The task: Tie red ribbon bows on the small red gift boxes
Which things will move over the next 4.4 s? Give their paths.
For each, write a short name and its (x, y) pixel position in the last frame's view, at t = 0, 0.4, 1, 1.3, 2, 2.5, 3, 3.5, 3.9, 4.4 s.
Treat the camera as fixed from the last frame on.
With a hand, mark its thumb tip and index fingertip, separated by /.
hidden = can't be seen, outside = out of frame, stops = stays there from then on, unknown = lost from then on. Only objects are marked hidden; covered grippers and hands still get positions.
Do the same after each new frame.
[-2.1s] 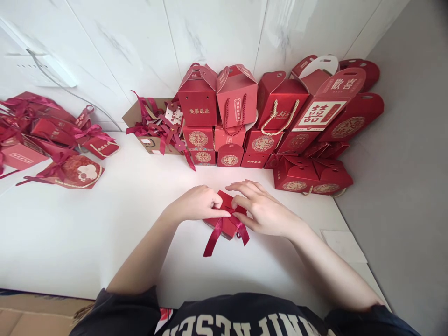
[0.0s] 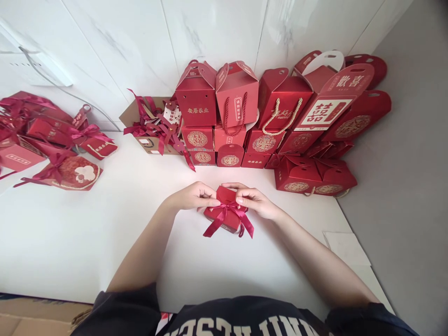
left hand: (220, 204)/(206, 210) (217, 199)/(205, 204) (210, 194)/(201, 199) (210, 194)/(201, 198) (213, 198)/(202, 204) (213, 195)/(199, 200) (217, 197)/(207, 202) (220, 209)/(209, 207) (219, 202)/(217, 208) (218, 206)/(212, 213)
right hand: (237, 199)/(240, 210) (240, 194)/(242, 204) (241, 191)/(243, 202) (241, 191)/(244, 202) (240, 204)/(246, 219) (244, 204)/(245, 214) (257, 220)/(258, 224) (238, 191)/(238, 195) (239, 200)/(242, 209) (239, 200)/(244, 211)

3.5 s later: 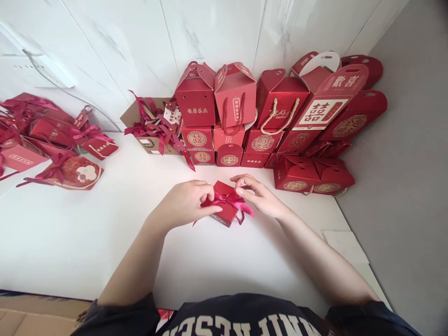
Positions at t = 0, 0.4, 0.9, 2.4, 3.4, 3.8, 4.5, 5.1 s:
left hand: (219, 207)/(208, 205) (218, 200)/(216, 207) (217, 204)/(211, 212) (223, 210)/(207, 210) (222, 207)/(212, 217) (218, 211)/(208, 214) (221, 209)/(209, 216) (215, 216)/(205, 217)
right hand: (236, 190)/(237, 193) (238, 198)/(241, 207) (238, 198)/(242, 209) (239, 198)/(245, 206) (239, 200)/(244, 207) (239, 197)/(244, 205) (238, 199)/(240, 205) (241, 191)/(245, 201)

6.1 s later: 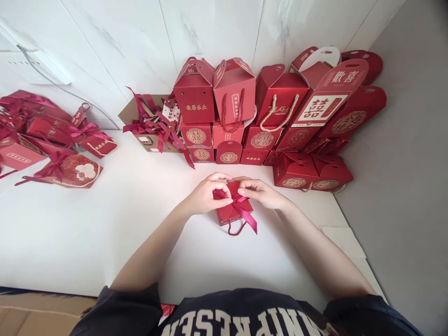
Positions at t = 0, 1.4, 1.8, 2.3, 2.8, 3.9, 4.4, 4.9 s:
left hand: (232, 201)/(230, 200) (227, 205)/(223, 208) (228, 201)/(220, 210) (229, 206)/(222, 212) (230, 205)/(218, 210) (229, 202)/(232, 196) (232, 199)/(229, 197) (233, 194)/(232, 193)
right hand: (240, 190)/(246, 199) (240, 198)/(247, 207) (241, 196)/(249, 205) (240, 199)/(246, 200) (245, 200)/(236, 190) (243, 192)/(236, 189) (241, 186)/(241, 186) (247, 184)/(250, 188)

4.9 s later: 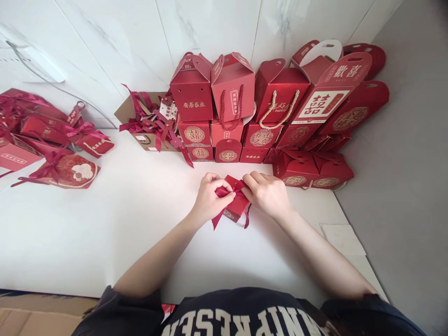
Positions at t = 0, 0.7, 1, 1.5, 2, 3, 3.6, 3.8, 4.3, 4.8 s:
small red gift box with ribbon bow: (234, 199) (235, 199) (235, 199) (231, 199) (225, 199) (221, 195) (223, 195) (223, 196) (226, 202) (227, 203)
left hand: (233, 194)/(231, 193) (233, 195)/(232, 193) (226, 194)/(227, 189) (227, 195)/(214, 202) (222, 186)/(203, 195) (222, 186)/(205, 194) (225, 191)/(204, 193) (226, 191)/(205, 193) (228, 201)/(207, 198) (231, 200)/(224, 192)
right hand: (247, 183)/(250, 187) (246, 181)/(246, 191) (253, 183)/(243, 176) (245, 184)/(242, 186) (245, 199)/(251, 209) (226, 211)/(232, 197) (226, 205)/(224, 205) (228, 209)/(226, 209) (241, 188)/(238, 181) (236, 190)/(235, 190)

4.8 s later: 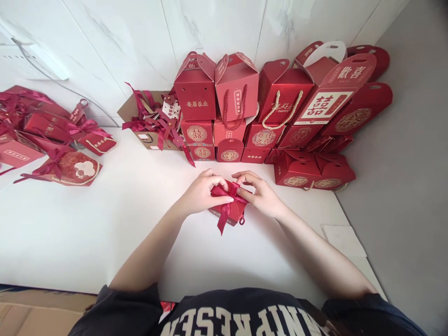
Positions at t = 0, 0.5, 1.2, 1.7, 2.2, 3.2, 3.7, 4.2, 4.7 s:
left hand: (232, 199)/(226, 191) (232, 197)/(227, 195) (234, 200)/(229, 196) (232, 200)/(229, 197) (224, 203)/(207, 202) (230, 203)/(207, 194) (225, 206)/(207, 194) (223, 207)/(204, 192) (217, 205)/(203, 193)
right hand: (238, 190)/(237, 189) (242, 187)/(241, 185) (240, 188)/(233, 183) (238, 184)/(229, 184) (239, 187)/(228, 179) (241, 188)/(242, 198) stops

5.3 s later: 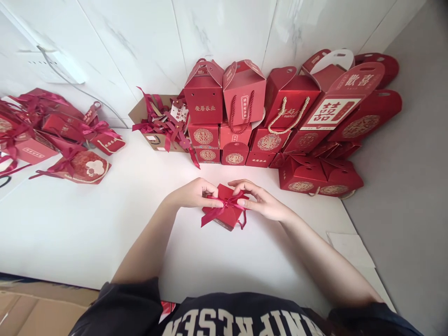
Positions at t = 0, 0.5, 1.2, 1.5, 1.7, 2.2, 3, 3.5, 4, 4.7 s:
small red gift box with ribbon bow: (224, 206) (225, 206) (227, 206) (228, 205) (229, 206) (237, 208) (237, 206) (236, 206) (238, 204) (237, 202)
left hand: (222, 206)/(209, 206) (221, 213)/(206, 203) (226, 206)/(205, 204) (232, 203)/(205, 201) (228, 208)/(208, 204) (233, 207)/(221, 209) (237, 201)/(223, 203) (224, 207)/(205, 211) (222, 213)/(211, 220) (213, 216)/(206, 220)
right hand: (238, 202)/(234, 197) (244, 195)/(245, 195) (251, 217)/(255, 221) (253, 219)/(260, 222) (257, 219)/(266, 222) (266, 224)/(271, 227) (265, 224)/(271, 228) (253, 190)/(249, 193) (251, 205)/(254, 210) (249, 193)/(256, 204)

